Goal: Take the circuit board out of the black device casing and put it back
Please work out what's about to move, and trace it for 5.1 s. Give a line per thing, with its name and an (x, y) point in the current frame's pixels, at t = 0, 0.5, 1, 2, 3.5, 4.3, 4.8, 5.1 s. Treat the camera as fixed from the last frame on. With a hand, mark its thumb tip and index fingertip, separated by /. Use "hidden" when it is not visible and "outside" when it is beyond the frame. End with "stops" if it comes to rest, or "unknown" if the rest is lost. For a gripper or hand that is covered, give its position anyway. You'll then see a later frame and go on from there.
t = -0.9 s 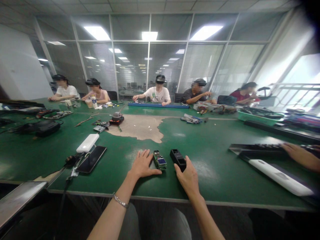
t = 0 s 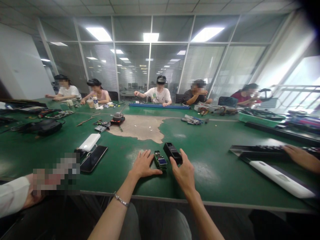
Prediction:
black device casing: (173, 153) (160, 156) (160, 160) (160, 157) (176, 161) (175, 161) (163, 154) (160, 157)
right hand: (173, 158)/(181, 149) (161, 160)/(168, 149) (161, 166)/(168, 156) (160, 161)/(169, 152) (175, 166)/(185, 157) (175, 166)/(182, 157) (164, 156)/(172, 147) (161, 160)/(168, 150)

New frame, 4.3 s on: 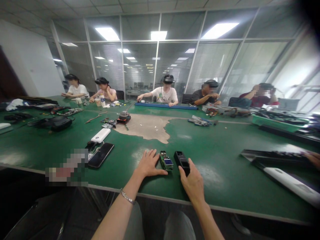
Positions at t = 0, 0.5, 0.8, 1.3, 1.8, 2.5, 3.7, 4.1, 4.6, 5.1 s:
black device casing: (182, 162) (170, 154) (167, 157) (166, 160) (172, 152) (183, 160) (165, 158) (165, 160) (165, 159) (181, 153)
left hand: (167, 175)/(162, 154) (168, 175)/(162, 155) (166, 174)/(159, 151) (164, 173)/(158, 148) (166, 174)/(158, 147) (167, 175)/(160, 151) (165, 171)/(157, 147) (163, 172)/(157, 147) (165, 171)/(157, 147) (167, 174)/(159, 151)
right hand: (182, 167)/(190, 159) (170, 156)/(179, 148) (167, 160)/(175, 150) (163, 165)/(174, 155) (170, 156)/(182, 148) (182, 163)/(192, 156) (164, 161)/(173, 150) (162, 165)/(173, 154) (164, 162)/(172, 152) (180, 155)/(192, 147)

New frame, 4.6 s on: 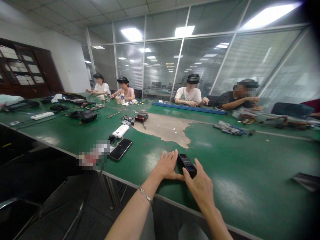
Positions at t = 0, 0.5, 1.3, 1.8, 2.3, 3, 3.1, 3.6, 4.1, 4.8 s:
black device casing: (186, 165) (208, 162) (209, 171) (209, 171) (194, 162) (188, 168) (189, 168) (187, 167) (190, 161) (209, 171)
left hand: (186, 178)/(178, 151) (189, 182)/(180, 155) (189, 183)/(180, 159) (189, 182)/(180, 158) (189, 182)/(180, 155) (187, 182)/(179, 153) (186, 182)/(178, 153) (183, 179)/(179, 154) (187, 184)/(179, 153) (188, 185)/(180, 156)
right hand: (186, 168)/(196, 159) (207, 165)/(222, 158) (205, 175)/(224, 170) (207, 175)/(222, 169) (195, 167)/(207, 159) (187, 173)/(198, 163) (186, 173)/(199, 163) (184, 171)/(195, 163) (190, 165)/(200, 158) (207, 174)/(221, 170)

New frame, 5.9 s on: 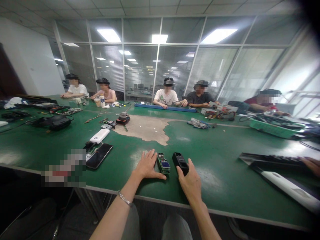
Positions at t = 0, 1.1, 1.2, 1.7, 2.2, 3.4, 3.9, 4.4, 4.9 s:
black device casing: (181, 163) (164, 163) (164, 163) (165, 163) (165, 161) (181, 164) (181, 164) (176, 156) (166, 159)
right hand: (180, 166)/(190, 159) (162, 169)/(172, 158) (160, 168)/(172, 157) (162, 168)/(171, 159) (164, 165)/(171, 157) (179, 168)/(191, 161) (182, 169)/(190, 161) (176, 162)/(183, 155) (165, 163)/(173, 154)

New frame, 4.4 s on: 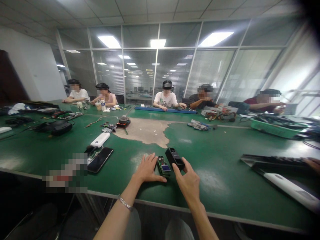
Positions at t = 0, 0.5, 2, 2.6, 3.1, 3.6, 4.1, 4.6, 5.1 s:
black device casing: (175, 159) (165, 162) (167, 160) (181, 165) (180, 166) (179, 166) (168, 161) (164, 166) (164, 167)
right hand: (176, 165)/(183, 158) (165, 166)/(173, 157) (166, 164)/(173, 156) (180, 169)/(188, 162) (177, 170)/(189, 162) (179, 171)/(188, 163) (168, 165)/(177, 156) (164, 171)/(172, 160) (163, 170)/(171, 160)

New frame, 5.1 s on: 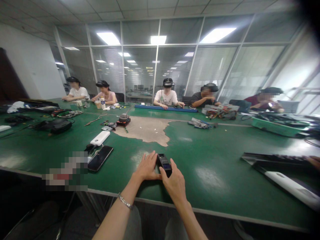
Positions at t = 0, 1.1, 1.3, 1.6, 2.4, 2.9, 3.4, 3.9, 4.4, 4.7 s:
black device casing: (165, 165) (180, 163) (180, 164) (180, 164) (173, 159) (165, 160) (165, 164) (160, 164) (171, 153) (178, 161)
right hand: (163, 168)/(171, 158) (179, 166)/(188, 160) (178, 168)/(188, 161) (178, 169)/(190, 161) (173, 165)/(183, 155) (165, 166)/(173, 156) (163, 169)/(173, 159) (158, 168)/(166, 159) (170, 159)/(179, 151) (177, 165)/(185, 159)

